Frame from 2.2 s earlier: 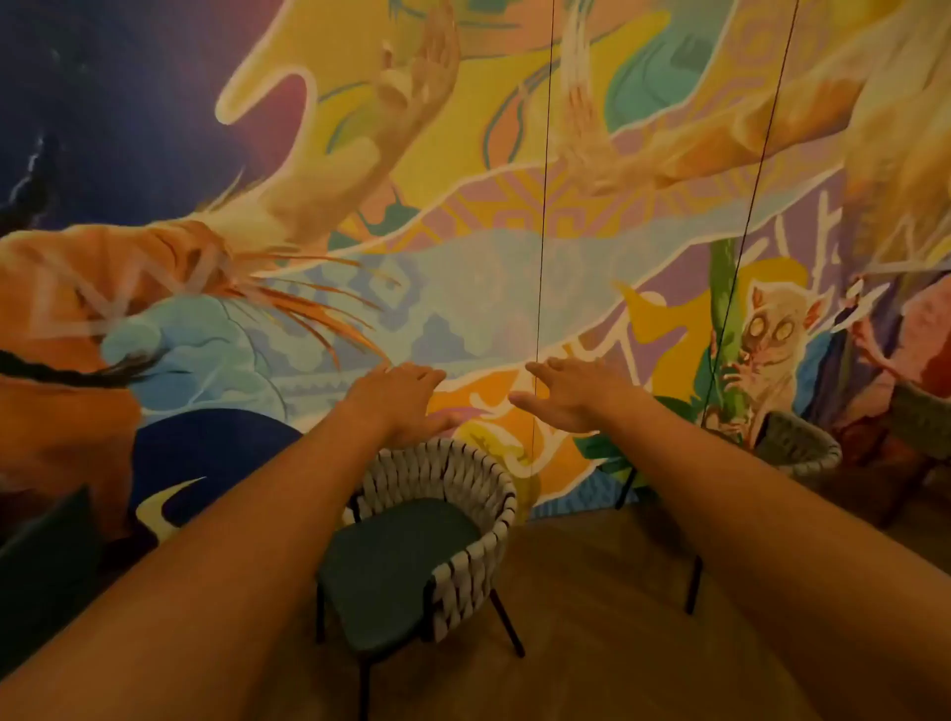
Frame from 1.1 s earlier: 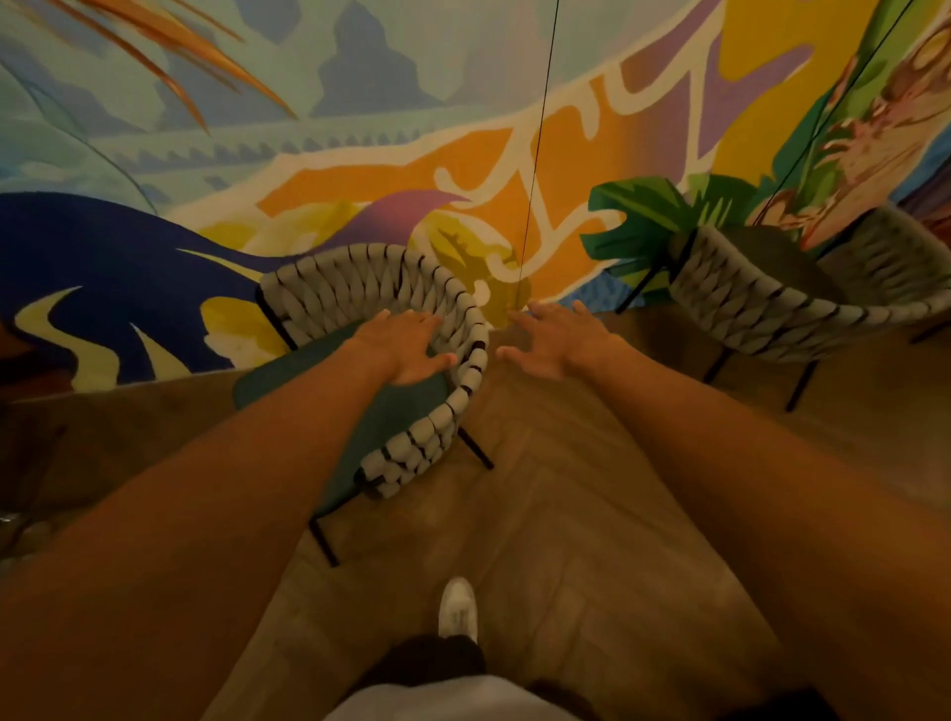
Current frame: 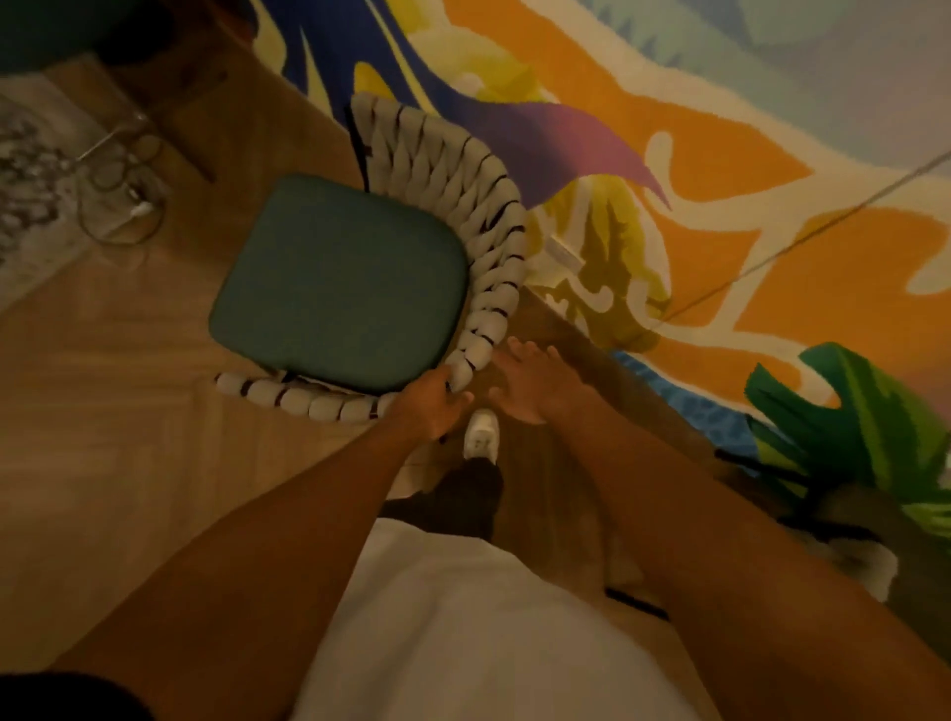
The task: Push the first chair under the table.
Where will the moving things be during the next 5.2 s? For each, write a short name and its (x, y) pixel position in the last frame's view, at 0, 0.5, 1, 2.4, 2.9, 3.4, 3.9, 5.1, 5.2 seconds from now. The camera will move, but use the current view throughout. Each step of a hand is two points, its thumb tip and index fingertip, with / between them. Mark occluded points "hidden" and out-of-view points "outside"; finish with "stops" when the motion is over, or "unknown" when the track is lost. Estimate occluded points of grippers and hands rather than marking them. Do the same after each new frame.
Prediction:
woven chair with teal seat: (364, 282) (364, 282) (366, 285) (409, 453) (428, 559) (475, 648) (475, 655) outside outside
left hand: (470, 394)/(452, 373) (490, 359)/(465, 357) (506, 347)/(477, 340) (607, 453)/(587, 479) (620, 498)/(620, 523) (632, 531)/(639, 557) (632, 525)/(604, 559) (664, 653)/(631, 663) (657, 675)/(622, 685)
right hand: (488, 388)/(491, 347) (514, 342)/(487, 318) (528, 297)/(485, 303) (603, 414)/(573, 441) (593, 458)/(586, 494) (599, 503)/(603, 540) (594, 502)/(572, 526) (627, 610)/(599, 620) (618, 632)/(593, 641)

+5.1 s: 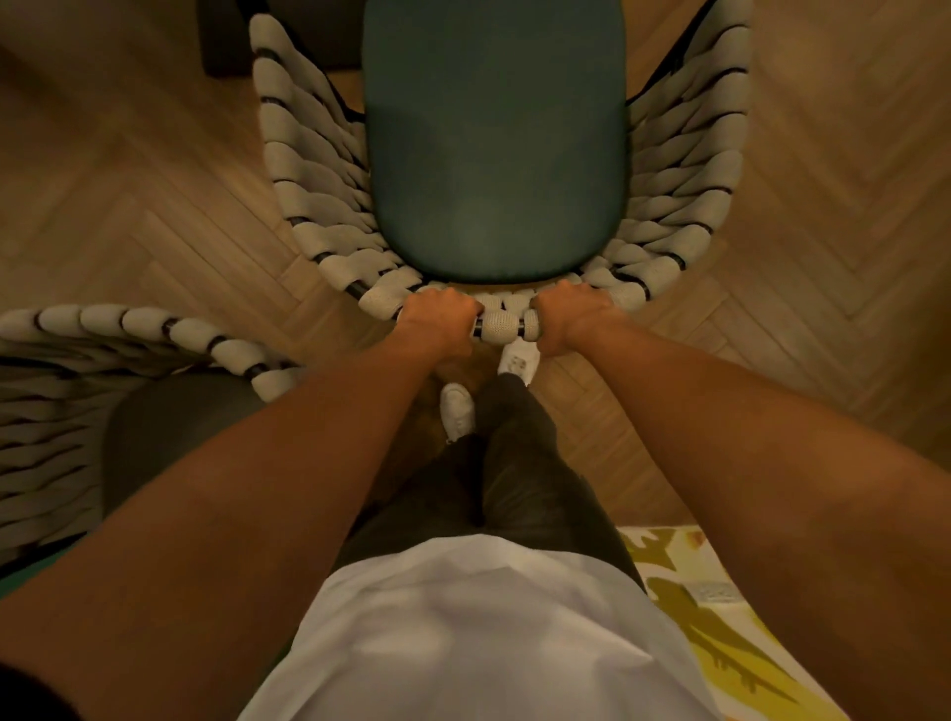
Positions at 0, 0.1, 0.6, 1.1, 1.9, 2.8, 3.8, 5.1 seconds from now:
woven chair with teal seat: (498, 149) (496, 120) (500, 57) (490, 46) (442, 30) outside (453, 1) outside
left hand: (470, 339)/(480, 306) (464, 315)/(475, 283) (462, 244)/(472, 221) (453, 247)/(462, 212) (309, 110)/(281, 95) (265, 28)/(250, 5) (436, 162)/(431, 163) (637, 140)/(623, 111)
right hand: (538, 345)/(539, 315) (533, 320)/(534, 294) (528, 256)/(529, 237) (505, 271)/(504, 236) (340, 218)/(354, 177) (298, 138)/(314, 108) (504, 173)/(524, 137) (645, 57)/(687, 11)

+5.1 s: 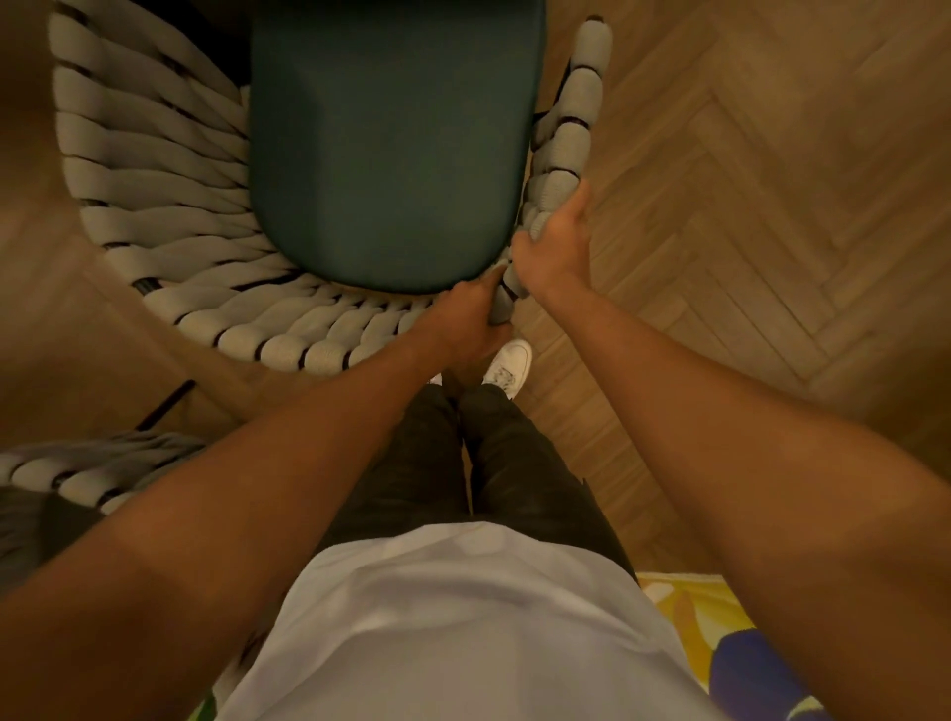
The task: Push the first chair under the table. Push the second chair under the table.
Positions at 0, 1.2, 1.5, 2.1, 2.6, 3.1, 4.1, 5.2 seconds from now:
woven chair with teal seat: (383, 156) (364, 122) (350, 127) (341, 98) (340, 86) (347, 79) (311, 103) (311, 103)
woven chair with gray seat: (67, 505) (67, 505) (67, 505) (67, 505) (67, 505) (67, 505) (67, 505) (93, 600)
left hand: (514, 320)/(509, 277) (382, 350)/(390, 282) (335, 344)/(343, 303) (332, 304)/(333, 276) (323, 286)/(322, 261) (328, 283)/(329, 260) (289, 340)/(244, 283) (97, 466)/(80, 492)
right hand: (527, 232)/(573, 184) (425, 235)/(449, 152) (364, 335)/(381, 301) (388, 301)/(412, 274) (380, 283)/(404, 264) (387, 281)/(408, 262) (338, 320)/(294, 230) (53, 453)/outside

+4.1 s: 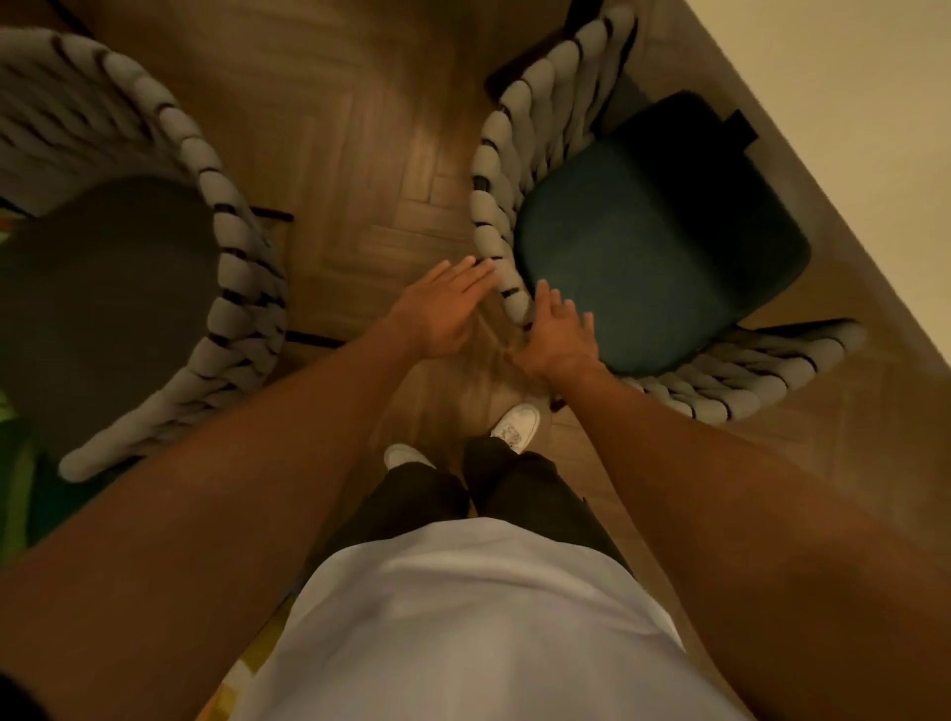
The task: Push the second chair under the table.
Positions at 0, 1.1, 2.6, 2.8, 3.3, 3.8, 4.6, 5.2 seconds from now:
woven chair with gray seat: (111, 290) (22, 235) (127, 218) (125, 189) (54, 86) outside (29, 11) (105, 57)
left hand: (469, 322)/(491, 269) (262, 233)/(214, 223) (332, 340)/(329, 293) (323, 339)/(324, 287) (246, 258)/(255, 216) (147, 166)/(168, 120) (136, 213)/(187, 184) (156, 243)/(187, 219)
right hand: (505, 347)/(548, 279) (248, 192)/(174, 164) (366, 275)/(365, 251) (362, 279)/(364, 253) (287, 207)/(292, 188) (197, 112)/(212, 94) (201, 204)/(236, 187) (203, 261)/(244, 242)

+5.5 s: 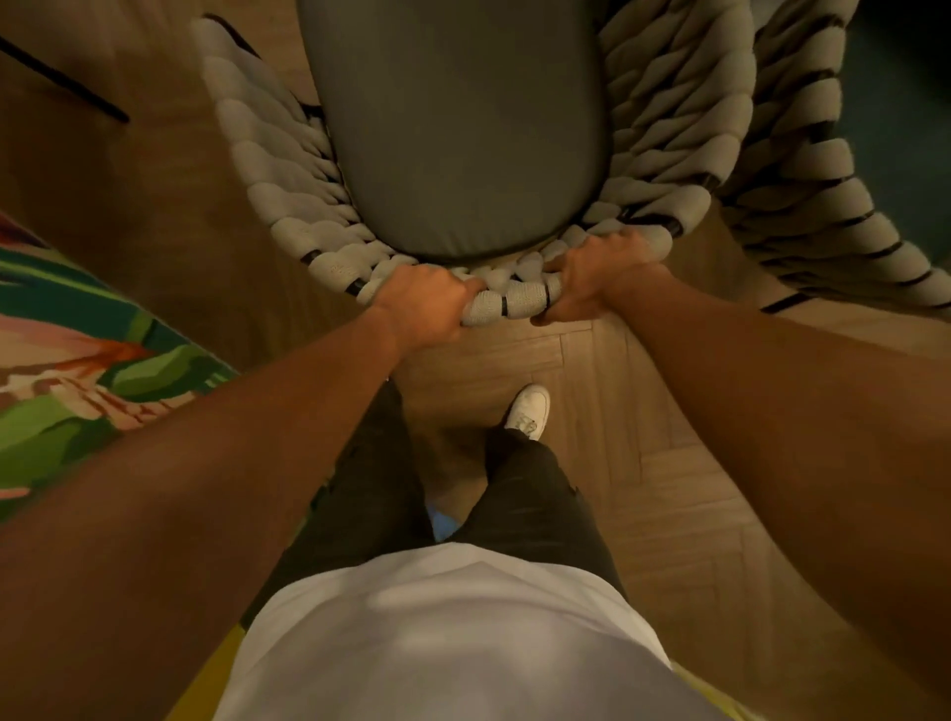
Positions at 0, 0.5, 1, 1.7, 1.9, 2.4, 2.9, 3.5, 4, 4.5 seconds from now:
woven chair with gray seat: (464, 119) (419, 29) outside outside outside outside outside outside outside outside
left hand: (470, 318)/(482, 279) (353, 225)/(381, 200) (331, 148)/(365, 127) (329, 41)/(374, 35) (315, 37)/(363, 27) outside outside (539, 63)/(571, 31) (613, 98)/(620, 57) (635, 39)/(635, 12)
right hand: (522, 324)/(547, 267) (394, 253)/(451, 239) (371, 178)/(429, 173) (378, 73)/(434, 86) (358, 69)/(419, 91) (353, 11)/(418, 41) (357, 17)/(417, 16) outside outside outside

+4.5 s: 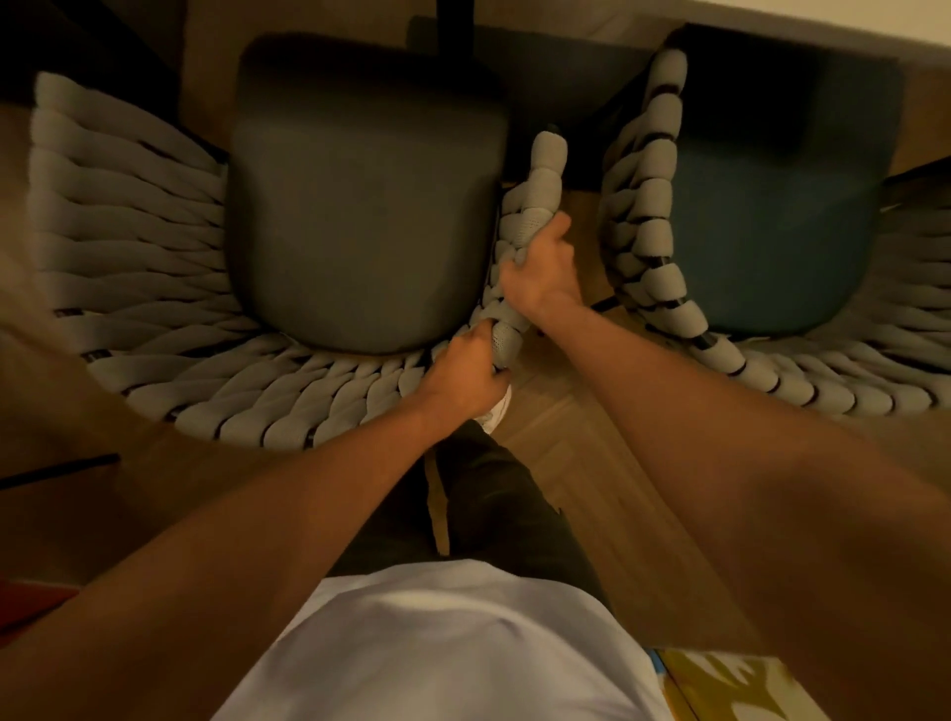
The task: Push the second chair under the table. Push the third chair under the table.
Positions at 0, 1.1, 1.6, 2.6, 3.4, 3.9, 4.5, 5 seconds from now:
woven chair with gray seat: (364, 208) (360, 178) (289, 183) (300, 136) (338, 157) (362, 138) (360, 121) (298, 80)
left hand: (510, 368)/(497, 332) (465, 314)/(446, 261) (127, 261)/(60, 207) (135, 181)/(94, 121) (298, 379)/(313, 305) (323, 322)/(342, 283) (282, 315)/(290, 265) (7, 341)/outside
right hand: (510, 256)/(550, 223) (508, 210)/(515, 154) (191, 316)/(231, 286) (165, 297)/(195, 265) (336, 372)/(381, 321) (342, 332)/(396, 303) (306, 334)/(348, 247) (35, 337)/(53, 222)

